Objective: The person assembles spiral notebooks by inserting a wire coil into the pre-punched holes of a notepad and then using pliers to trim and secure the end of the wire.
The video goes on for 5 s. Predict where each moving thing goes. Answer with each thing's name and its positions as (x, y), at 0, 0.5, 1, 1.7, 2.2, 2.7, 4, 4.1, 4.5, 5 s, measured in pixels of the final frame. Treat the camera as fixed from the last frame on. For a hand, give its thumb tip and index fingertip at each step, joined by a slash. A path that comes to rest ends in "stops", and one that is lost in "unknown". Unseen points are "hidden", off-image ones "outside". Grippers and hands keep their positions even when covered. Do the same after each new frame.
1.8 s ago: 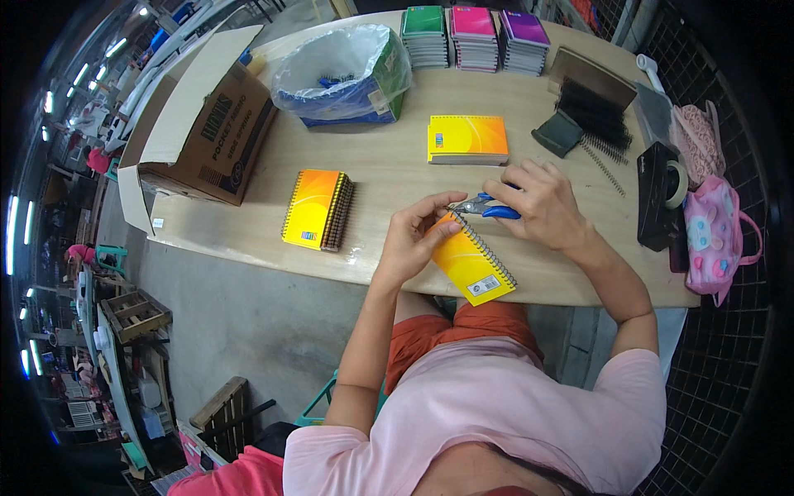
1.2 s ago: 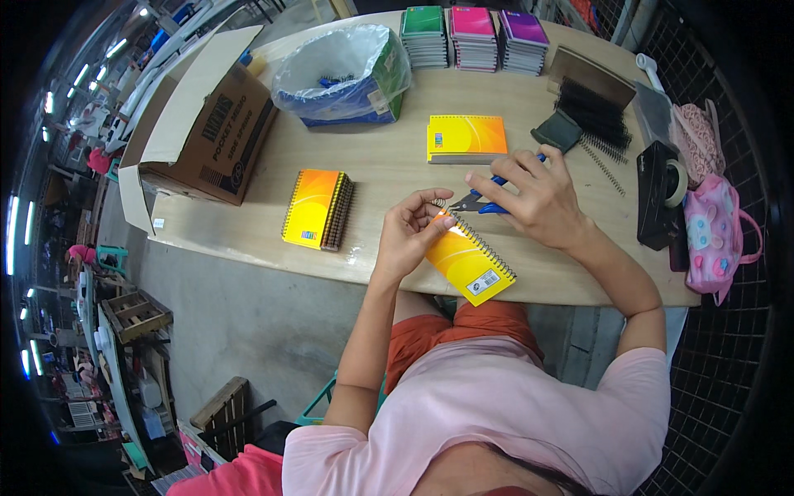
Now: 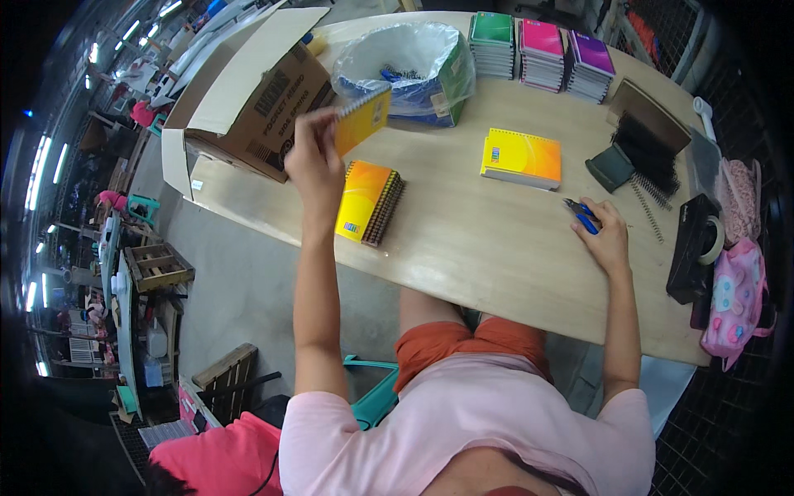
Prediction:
blue-handled pliers: (583, 216) (579, 213) (588, 239) (618, 239) stops
yellow-orange notebook: (361, 120) (359, 198) stops
yellow-orange notebook: (522, 155) (522, 155) (522, 155) (502, 161) (507, 223) (509, 222) (509, 223) (509, 224) (517, 227) (506, 231)
black wire coil: (648, 212) (648, 212) (648, 212) (658, 198) (575, 213) (579, 223) (584, 224) (569, 230) (584, 238) (572, 252)
dark green pad: (610, 167) (610, 167) (610, 167) (610, 167) (610, 167) (610, 167) (610, 167) (610, 167) (606, 157) (591, 169)
left hand: (332, 124)/(335, 109) (366, 238)/(370, 225) (412, 214)/(401, 187) (461, 151)/(466, 129) (490, 215)/(498, 207) (490, 215)/(494, 208) (490, 218)/(494, 210) (492, 220)/(493, 212) (515, 223)/(496, 203) (505, 227)/(486, 209)
right hand: (577, 227)/(585, 201) (575, 224)/(582, 199) (593, 252)/(600, 225) (651, 190)/(654, 181) (565, 213)/(561, 204) (563, 231)/(558, 220) (542, 229)/(548, 220) (545, 225)/(551, 207) (593, 176)/(597, 154) (591, 193)/(588, 172)

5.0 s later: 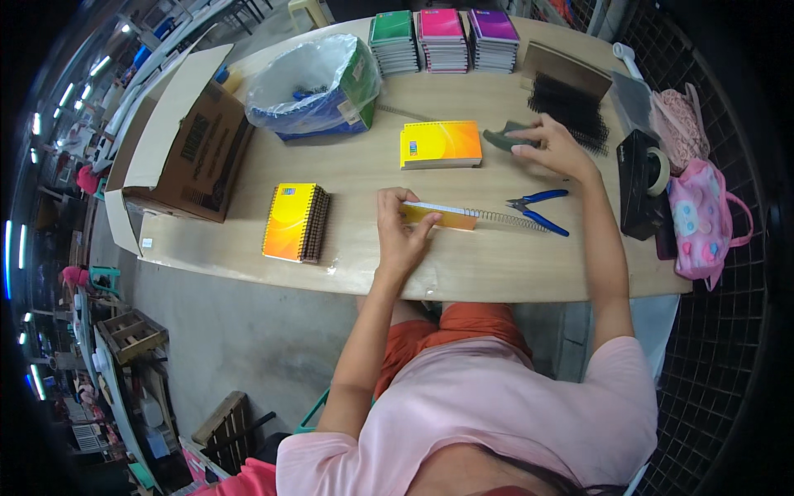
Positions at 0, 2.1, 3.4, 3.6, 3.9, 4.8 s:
blue-handled pliers: (536, 208) (536, 208) (508, 192) (470, 198) (456, 199) (488, 185)
yellow-orange notebook: (438, 217) (461, 230) (461, 242) (464, 248) (461, 256) (433, 208)
black wire coil: (506, 219) (470, 211) (470, 223) (474, 230) (473, 239) (456, 186)
dark green pad: (510, 136) (535, 140) (557, 162) stops
left hand: (436, 213)/(412, 200) (426, 214)/(403, 182) (429, 222)/(401, 183) (432, 224)/(404, 183) (431, 227)/(404, 185) (457, 264)/(452, 241)
right hand: (516, 159)/(510, 140) (539, 160)/(538, 140) (510, 208)/(508, 172) (485, 211)/(466, 185) (470, 207)/(453, 191) (455, 207)/(467, 187)

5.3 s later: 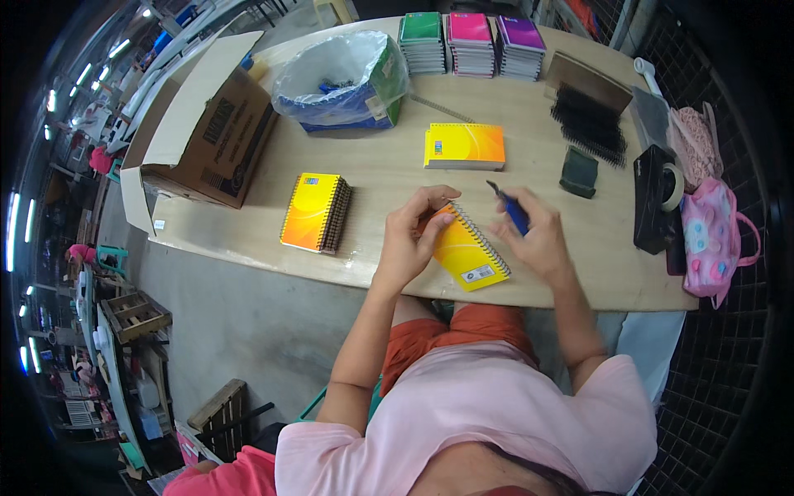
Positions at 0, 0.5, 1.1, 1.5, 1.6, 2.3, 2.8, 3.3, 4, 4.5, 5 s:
blue-handled pliers: (511, 208) (484, 208) (485, 207) (492, 202) (489, 203) (493, 206) (535, 188) (525, 188) (524, 188) (522, 188) (531, 201)
yellow-orange notebook: (468, 248) (463, 259) (463, 263) (463, 259) (463, 259) (465, 248) (355, 75) (262, 214) (307, 208) (314, 210) (308, 204)
black wire coil: (479, 237) (478, 253) (479, 256) (478, 245) (478, 245) (481, 235) (359, 53) (234, 195) (331, 213) (333, 212) (328, 205)
left hand: (448, 216)/(448, 193) (451, 226)/(457, 195) (452, 230)/(454, 200) (452, 223)/(446, 199) (453, 222)/(444, 199) (451, 212)/(440, 191) (326, 52)/(314, 50) (242, 163)/(254, 153) (306, 164)/(308, 154) (306, 176)/(305, 159) (335, 223)/(316, 194)
right hand: (487, 227)/(498, 199) (499, 216)/(490, 189) (501, 212)/(496, 192) (504, 205)/(493, 178) (503, 206)/(487, 178) (494, 219)/(486, 185) (525, 198)/(526, 174) (522, 201)/(521, 174) (524, 203)/(522, 175) (523, 204)/(521, 175) (542, 226)/(545, 188)

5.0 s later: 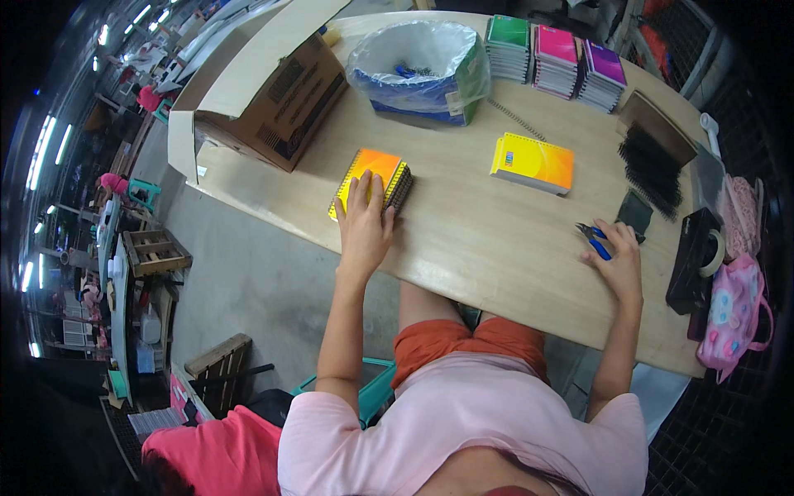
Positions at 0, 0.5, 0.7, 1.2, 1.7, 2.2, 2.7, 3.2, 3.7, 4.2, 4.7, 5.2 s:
blue-handled pliers: (594, 238) (642, 270) stops
yellow-orange notebook: (535, 161) (533, 158) (519, 154) (496, 234) (517, 224) (515, 225) (514, 226) (513, 226) (512, 227) (524, 240) stops
black wire coil: (516, 118) (516, 118) (516, 118) (507, 99) (590, 231) (584, 233) (578, 243) (575, 242) (571, 244) (587, 269) (580, 282) (566, 261)
dark green pad: (634, 213) (637, 216) (638, 217) (638, 217) (638, 217) (638, 217) (638, 217) (638, 217) (638, 217) (627, 212) (570, 234) (557, 230)
left hand: (391, 209)/(378, 176) (516, 149)/(499, 138) (502, 143)/(489, 134) (475, 237)/(486, 224) (508, 218)/(505, 213) (504, 220)/(500, 216) (503, 222)/(502, 216) (506, 222)/(503, 216) (506, 223)/(504, 217) (518, 236)/(511, 221) stops
right hand: (589, 259)/(600, 223) (631, 217)/(640, 198) (586, 153)/(590, 140) (511, 103)/(510, 97) (581, 230)/(577, 221) (576, 236)/(576, 227) (564, 245)/(563, 233) (553, 242)/(559, 226) (550, 241)/(554, 223) (619, 239)/(623, 209) (574, 242)/(565, 232) (565, 230)/(557, 219)

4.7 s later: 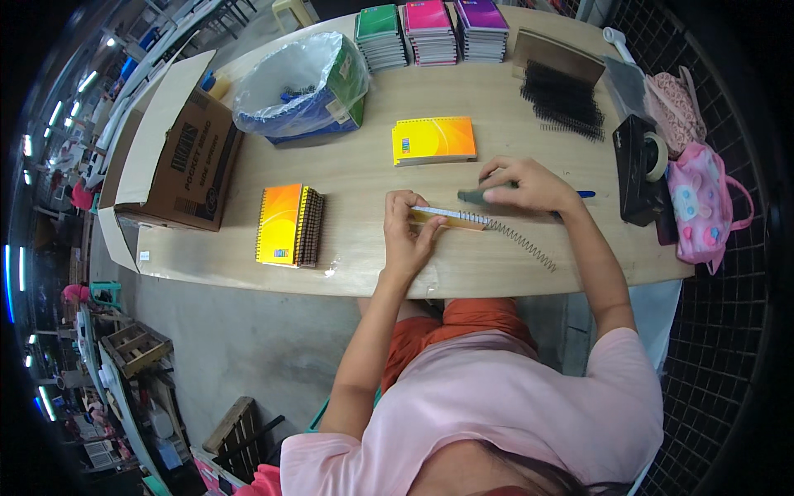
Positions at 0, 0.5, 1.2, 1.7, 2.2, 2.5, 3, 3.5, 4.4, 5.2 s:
blue-handled pliers: (573, 202) (573, 202) (573, 202) (573, 202) (573, 202) (573, 202) (551, 206) (485, 204) (454, 219) (467, 228)
yellow-orange notebook: (448, 218) (448, 219) (448, 222) (458, 223) (453, 222) (458, 229) (451, 234) (460, 246) (452, 252) (446, 244)
black wire coil: (517, 238) (493, 224) (474, 228) (471, 218) (463, 204) (461, 207) (459, 214) (471, 228) (459, 232) (456, 222)
dark green pad: (486, 196) (468, 197) (451, 201) (440, 194) (529, 153) stops
left hand: (439, 218)/(421, 206) (442, 218)/(420, 204) (418, 213)/(398, 185) (422, 213)/(402, 187) (417, 209)/(393, 175) (426, 215)/(402, 181) (417, 214)/(391, 188) (426, 220)/(402, 192) (422, 225)/(387, 200) (435, 224)/(422, 201)
right hand: (493, 201)/(485, 194) (478, 194)/(469, 186) (459, 197)/(449, 194) (446, 189)/(442, 190) (523, 162)/(526, 143) (457, 214)/(460, 200) (541, 212)/(548, 187) (498, 217)/(497, 185) (470, 229)/(460, 207) (455, 249)/(465, 219)

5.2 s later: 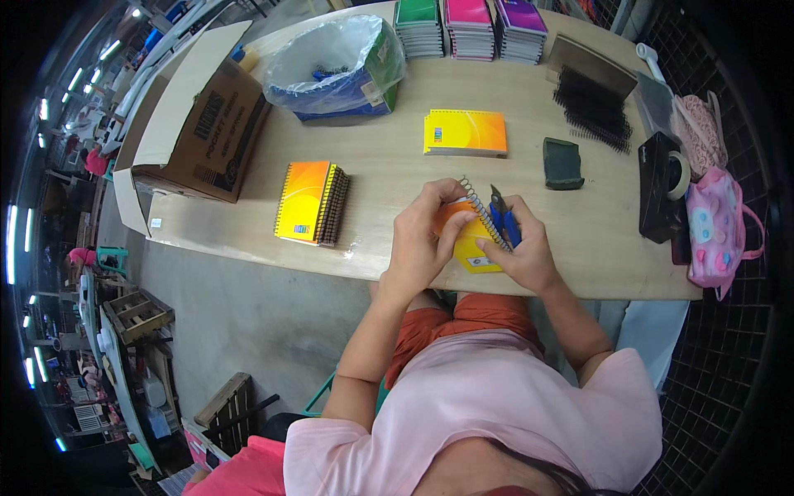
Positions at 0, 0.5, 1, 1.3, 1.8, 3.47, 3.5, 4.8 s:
blue-handled pliers: (502, 218) (494, 203) (500, 202) (488, 203) (488, 218) (515, 204) (514, 203) (578, 211)
yellow-orange notebook: (471, 236) (467, 251) (457, 250) (457, 256) (462, 254) (308, 197) (308, 196) (299, 204)
black wire coil: (484, 215) (480, 242) (470, 236) (472, 243) (477, 241) (329, 198) (329, 197) (319, 207)
left hand: (463, 214)/(452, 190) (453, 218)/(454, 186) (448, 219)/(440, 192) (446, 217)/(437, 193) (450, 217)/(440, 195) (323, 237)/(319, 219) (323, 238)/(319, 220) (436, 122)/(416, 110)
right hand: (479, 242)/(491, 213) (500, 216)/(495, 182) (503, 214)/(498, 183) (498, 208)/(480, 175) (484, 238)/(475, 207) (516, 217)/(520, 186) (516, 217)/(520, 185) (563, 227)/(574, 193)

